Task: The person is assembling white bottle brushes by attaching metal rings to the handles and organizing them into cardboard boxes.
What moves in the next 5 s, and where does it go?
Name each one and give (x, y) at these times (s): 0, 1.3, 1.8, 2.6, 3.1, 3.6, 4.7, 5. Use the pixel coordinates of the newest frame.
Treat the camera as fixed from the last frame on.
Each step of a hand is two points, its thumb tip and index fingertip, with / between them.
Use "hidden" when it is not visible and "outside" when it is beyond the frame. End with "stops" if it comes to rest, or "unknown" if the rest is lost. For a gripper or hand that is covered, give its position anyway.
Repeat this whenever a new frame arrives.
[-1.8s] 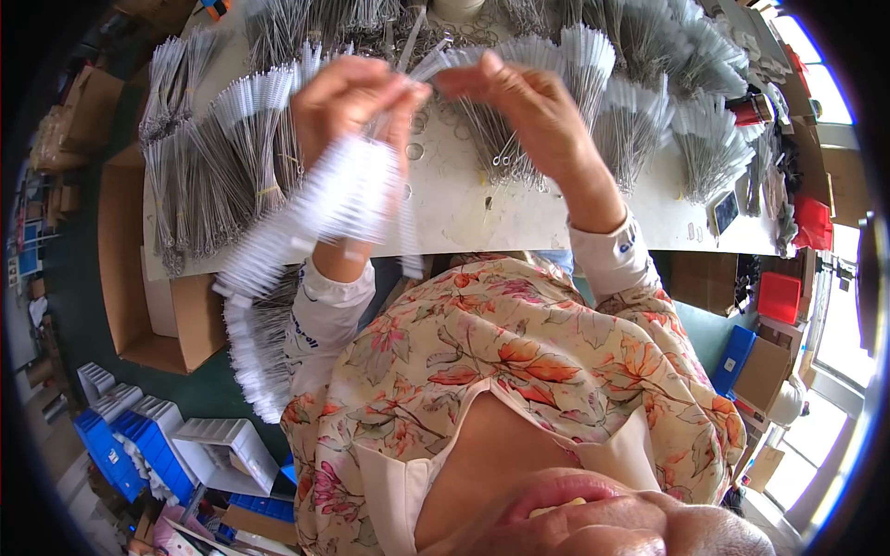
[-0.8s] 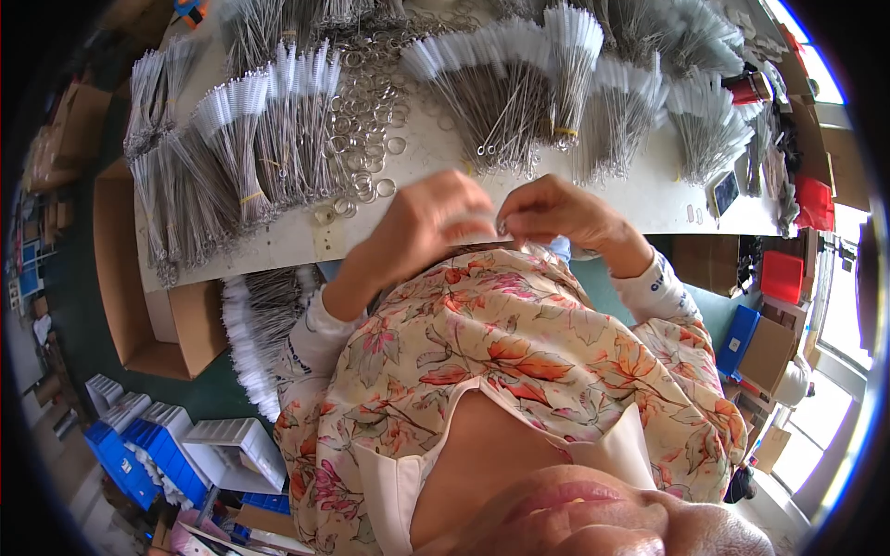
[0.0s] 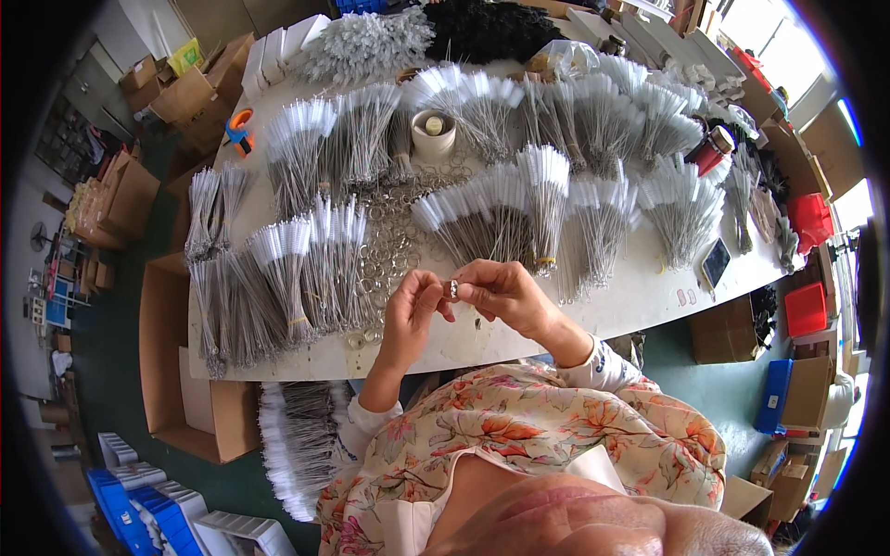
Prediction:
bunch of white bottle brushes: (480, 296) (455, 303) (451, 316) (484, 320) stops
metal ring: (448, 291) (429, 300) (421, 303) (405, 320) stops
bunch of white bottle brushes: hidden hidden hidden hidden (540, 160) (583, 195) (634, 211) (666, 209)
left hand: (438, 287)/(442, 289) (424, 312)/(418, 284) (412, 305)/(414, 279) (344, 248)/(337, 251) (335, 244)/(331, 246) (333, 240)/(326, 240) (239, 301)/(221, 292) (216, 297)/(212, 298)
right hand: (464, 291)/(454, 286) (438, 297)/(434, 308) (438, 312)/(437, 320) (453, 227)/(458, 218) (527, 176)/(529, 171) (582, 197)/(581, 193) (631, 209)/(620, 207) (662, 216)/(654, 215)

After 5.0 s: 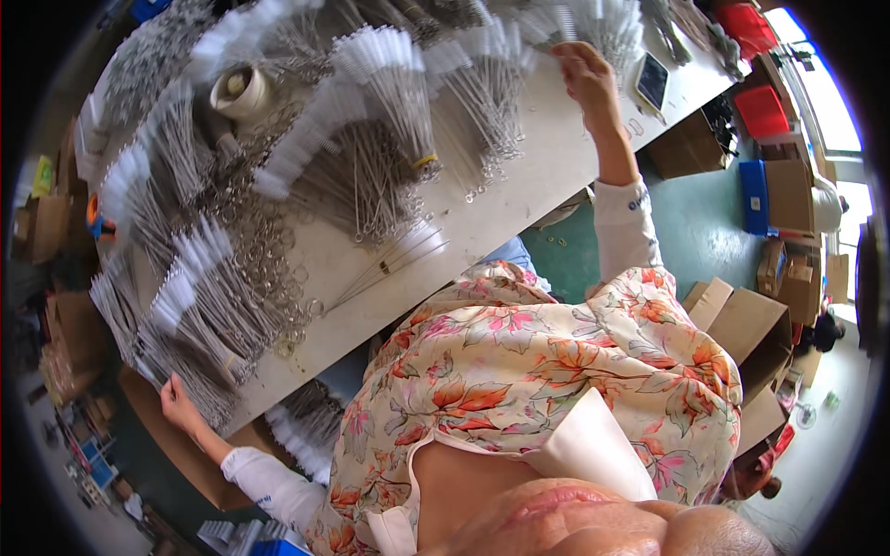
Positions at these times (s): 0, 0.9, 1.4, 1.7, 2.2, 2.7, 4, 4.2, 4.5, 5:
bunch of white bottle brushes: (392, 264) (392, 264) (392, 264) (392, 264) (392, 264) (392, 264) (392, 264) (392, 264) (392, 263) (359, 301)
metal ring: (314, 309) (314, 309) (314, 309) (314, 309) (314, 309) (314, 309) (314, 309) (316, 305) (320, 303) (289, 342)
bunch of white bottle brushes: (567, 42) (617, 24) (622, 0) (642, 11) (632, 0) (261, 220) (531, 189) (475, 243) (397, 266) (366, 305)
left hand: (174, 376)/(173, 377) (146, 386)/(145, 375) (182, 347)/(195, 328) (185, 368)/(196, 351) (206, 340)/(220, 329) (289, 222)/(264, 204) (297, 318)/(291, 316) (315, 308)/(308, 311) (318, 301)/(310, 305) (282, 340)/(283, 328)
right hand: (564, 51)/(554, 52) (604, 24)/(610, 24) (593, 8)/(603, 4) (624, 11)/(632, 12) (621, 5)/(630, 8) (263, 279)/(226, 256) (502, 198)/(499, 196) (423, 273)/(414, 270) (350, 320)/(346, 317) (334, 338)/(331, 332)

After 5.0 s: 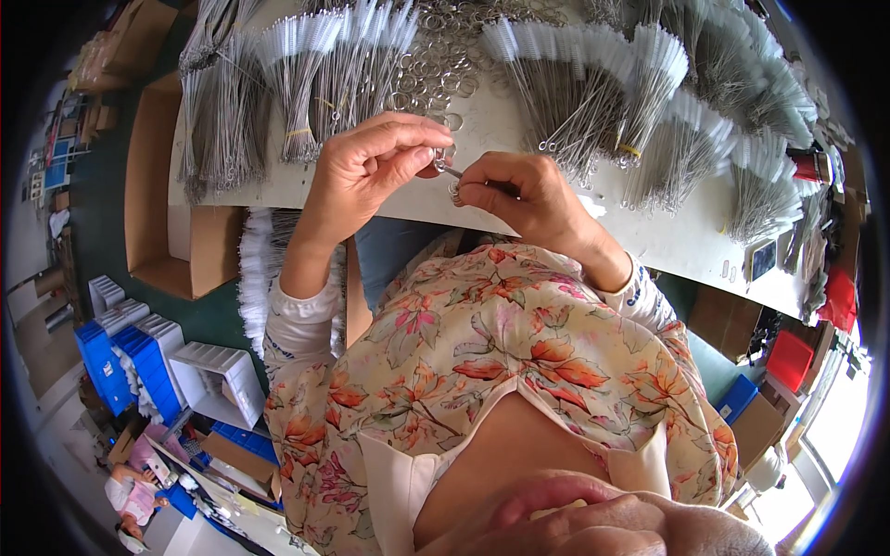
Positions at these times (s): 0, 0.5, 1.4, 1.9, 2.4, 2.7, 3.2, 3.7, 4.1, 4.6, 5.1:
bunch of white bottle brushes: (515, 190) (501, 212) (466, 180) (457, 176) (430, 181) (375, 193) (285, 276) (291, 337) (291, 347) (296, 345) hidden
metal ring: (441, 157) (444, 162) (438, 137) (431, 135) (396, 163) (344, 175) hidden hidden hidden hidden hidden
bunch of white bottle brushes: (528, 199) (511, 220) (482, 160) (476, 162) (443, 174) (381, 189) (282, 280) (291, 337) (291, 347) (296, 345) hidden
left hand: (425, 151)/(443, 141) (439, 170)/(454, 147) (427, 146)/(441, 98) (413, 122)/(421, 119) (373, 149)/(398, 137) (301, 158)/(337, 150) (351, 220)/(336, 196) (323, 345)/(324, 344) (329, 357)/(326, 352) (306, 351)/(309, 352) (318, 347)/(320, 348)
right hand: (468, 197)/(467, 190) (473, 198)/(468, 206) (471, 166)/(463, 165) (464, 154)/(451, 145) (443, 162)/(424, 154) (386, 197)/(377, 186) (356, 175)/(352, 180) (399, 210)/(401, 208) (401, 208)/(401, 206) (400, 201)/(404, 198) (410, 201)/(408, 198)

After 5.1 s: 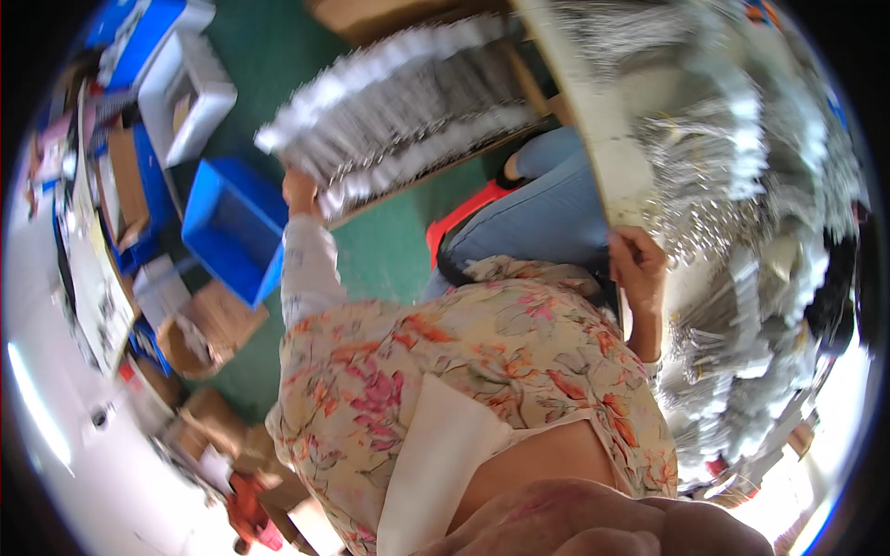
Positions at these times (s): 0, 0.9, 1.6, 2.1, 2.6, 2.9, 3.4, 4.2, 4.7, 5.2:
bunch of white bottle brushes: hidden hidden (812, 180) (830, 159) hidden (817, 158) (684, 119) (765, 324) (729, 335) (655, 371)
left hand: (305, 176)/(304, 177) (752, 67)/(743, 58) (796, 190)/(788, 166) (812, 165)/(807, 157) (842, 183)/(831, 182) (771, 147)/(754, 150) (656, 155)/(651, 174) (736, 330)/(745, 322) (687, 378)/(709, 370) (647, 380)/(667, 373)
right hand: (609, 239)/(608, 234) (761, 379)/(762, 374) (822, 295)/(817, 296) (772, 327)/(772, 329) (782, 402)/(783, 396) (821, 267)/(818, 261) (818, 300)/(818, 285) (755, 331)/(763, 286) (744, 334)/(751, 324) (646, 373)/(636, 369)

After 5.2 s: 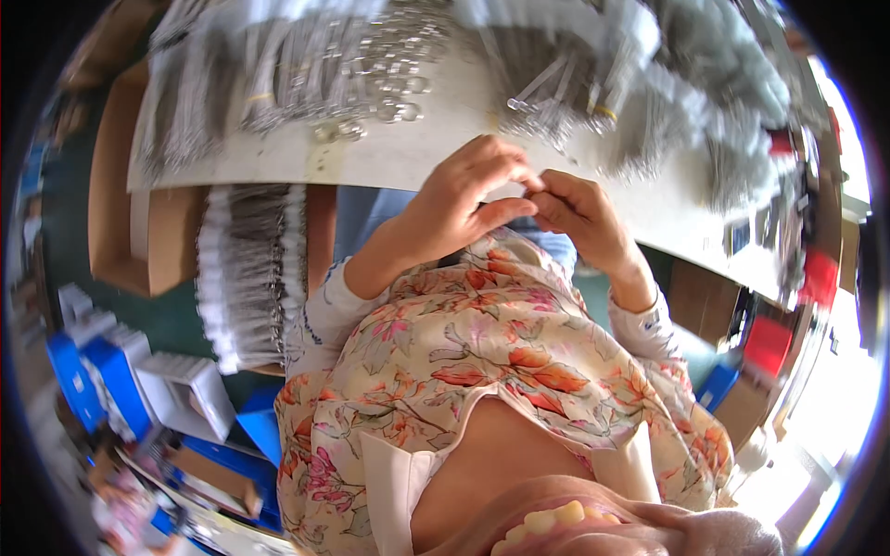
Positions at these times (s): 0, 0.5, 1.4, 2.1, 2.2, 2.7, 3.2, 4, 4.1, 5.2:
bunch of white bottle brushes: (535, 188) (666, 213) (571, 171) (563, 176) (563, 170) (523, 154) (510, 142) (501, 154) (501, 155) (532, 163)
metal ring: hidden hidden (479, 144) (464, 148) (471, 149) (451, 143) (473, 133) (470, 140) (472, 142) (436, 123)
left hand: (531, 208)/(535, 175) (459, 111)/(464, 94) (480, 119)/(488, 112) (462, 136)/(468, 117) (470, 134)/(479, 116) (461, 146)/(471, 107) (474, 141)/(487, 100) (470, 141)/(478, 107) (468, 143)/(477, 108) (442, 110)/(447, 84)
right hand: (535, 200)/(531, 208) (599, 199)/(595, 199) (489, 181)/(491, 166) (491, 183)/(492, 168) (489, 185)/(493, 170) (512, 148)/(498, 142) (508, 130)/(498, 135) (508, 132)/(496, 130) (508, 133)/(495, 133) (478, 153)/(469, 137)

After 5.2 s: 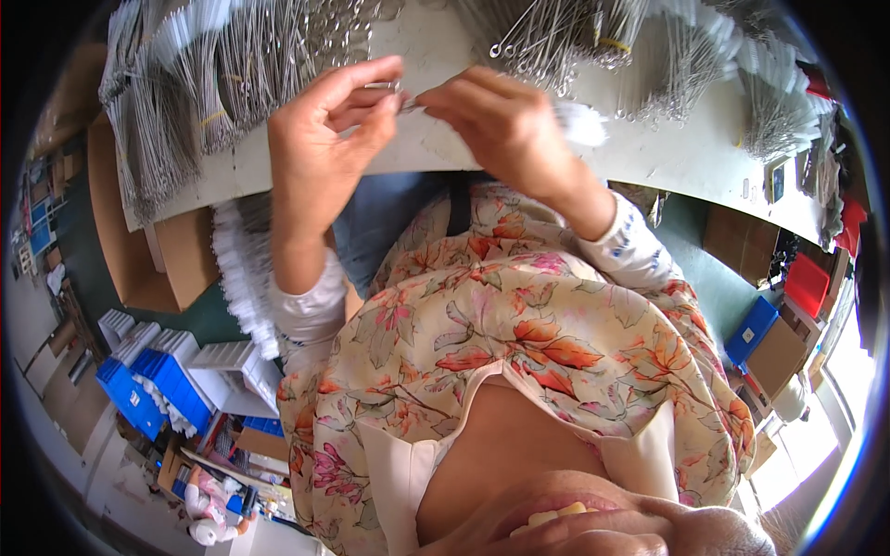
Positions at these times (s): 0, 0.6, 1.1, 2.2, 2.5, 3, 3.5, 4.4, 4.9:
bunch of white bottle brushes: (521, 118) (503, 110) (503, 110) (503, 110) (503, 110) (503, 110) (503, 110) (503, 110) (508, 123)
metal ring: (396, 95) (382, 93) (369, 92) (369, 92) (369, 92) (369, 92) (369, 92) (369, 92) (368, 117)
bunch of white bottle brushes: hidden hidden hidden (768, 83) (771, 83) outside (541, 162) (721, 178) (524, 129)
left hand: (386, 87)/(386, 53) (259, 20)/(256, 25) (160, 64)/(155, 85) (133, 128)/(150, 109) (147, 130)/(168, 109) (531, 65)/(552, 24) (545, 142)/(575, 110) (366, 112)/(349, 104) (353, 112)/(353, 97)
right hand: (452, 119)/(435, 104) outside unknown

